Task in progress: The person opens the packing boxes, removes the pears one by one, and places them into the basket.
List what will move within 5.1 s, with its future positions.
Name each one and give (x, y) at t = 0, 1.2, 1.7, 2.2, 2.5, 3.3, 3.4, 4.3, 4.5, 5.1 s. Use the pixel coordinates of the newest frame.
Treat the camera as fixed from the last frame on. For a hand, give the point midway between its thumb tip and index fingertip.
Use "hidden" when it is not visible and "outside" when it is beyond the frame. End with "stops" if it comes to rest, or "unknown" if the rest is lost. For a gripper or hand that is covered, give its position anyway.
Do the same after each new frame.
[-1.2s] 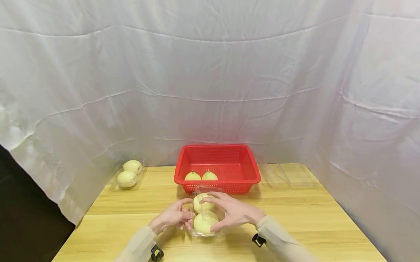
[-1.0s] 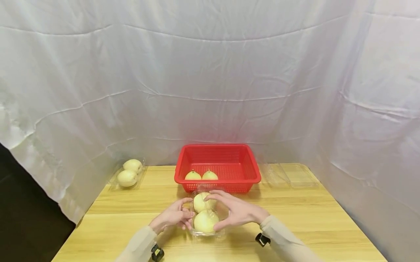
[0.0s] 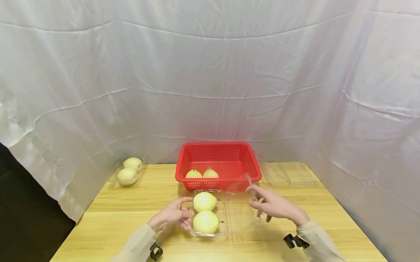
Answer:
yellow pear: (205, 222) (205, 222) (205, 222) (205, 222) (205, 222) (212, 217) (212, 216) (213, 209) (211, 200) (200, 188)
left hand: (195, 206) (196, 203) (196, 204) (198, 199) (211, 208) (219, 215) (219, 215) (220, 208) (218, 201) (207, 185)
right hand: (247, 199) (240, 179) stops

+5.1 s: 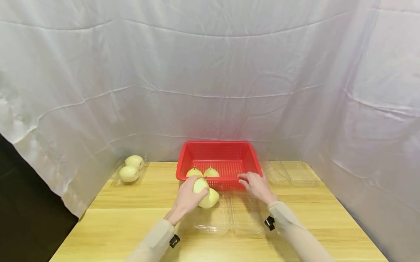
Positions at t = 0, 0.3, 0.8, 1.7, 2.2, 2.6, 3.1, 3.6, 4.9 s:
yellow pear: (200, 187) (197, 183) (190, 177) (185, 163) (185, 158) (189, 156) (193, 156) (195, 159) (196, 162)
left hand: (207, 184) (200, 171) (191, 165) (182, 153) (189, 151) (193, 151) (199, 155) (202, 159) (203, 164)

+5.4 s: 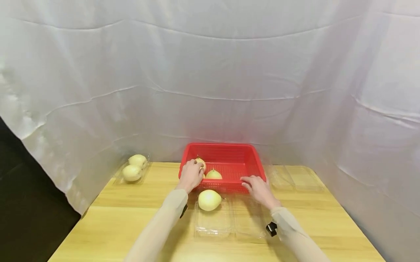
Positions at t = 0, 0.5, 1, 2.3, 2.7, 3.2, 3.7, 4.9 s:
left hand: (204, 168) (193, 172) (186, 172) (184, 174) stops
right hand: (242, 182) (242, 181) (242, 182) (241, 182) (240, 183) (233, 189) (214, 196) (210, 201)

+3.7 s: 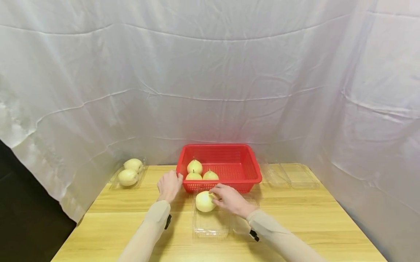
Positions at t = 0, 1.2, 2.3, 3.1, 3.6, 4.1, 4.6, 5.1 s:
yellow pear: (206, 202) (209, 201) (219, 179) (227, 169) (227, 169) (227, 172) stops
right hand: (211, 197) (207, 202) (218, 180) (225, 167) (226, 167) (224, 170) stops

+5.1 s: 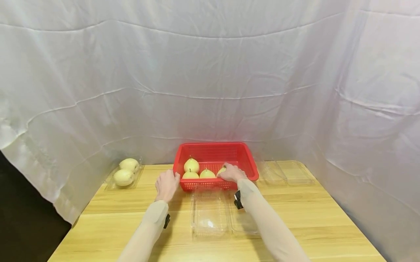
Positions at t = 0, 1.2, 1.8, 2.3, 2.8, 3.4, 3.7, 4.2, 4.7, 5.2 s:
clear plastic clamshell box: (228, 214) (228, 214) (228, 214) (228, 214) (228, 214) (228, 214) (229, 214) (239, 215) (255, 213) (268, 211)
right hand: (221, 171) (221, 174) (221, 171) (224, 170) (224, 180) (220, 199) (222, 206) (235, 207) (253, 207) (267, 207)

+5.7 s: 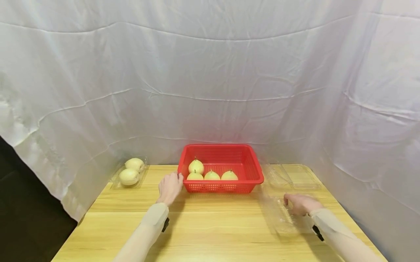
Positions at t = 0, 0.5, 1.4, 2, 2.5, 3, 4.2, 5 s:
clear plastic clamshell box: (289, 213) (299, 210) stops
clear box with two pears: (131, 172) (131, 172) (131, 172) (131, 172) (131, 172) (131, 172) (140, 180) (149, 191)
left hand: (181, 178) (181, 178) (181, 177) (174, 174) (151, 174) (137, 176) (144, 175) (151, 183)
right hand: (289, 209) (300, 205) (278, 186) (254, 182) stops

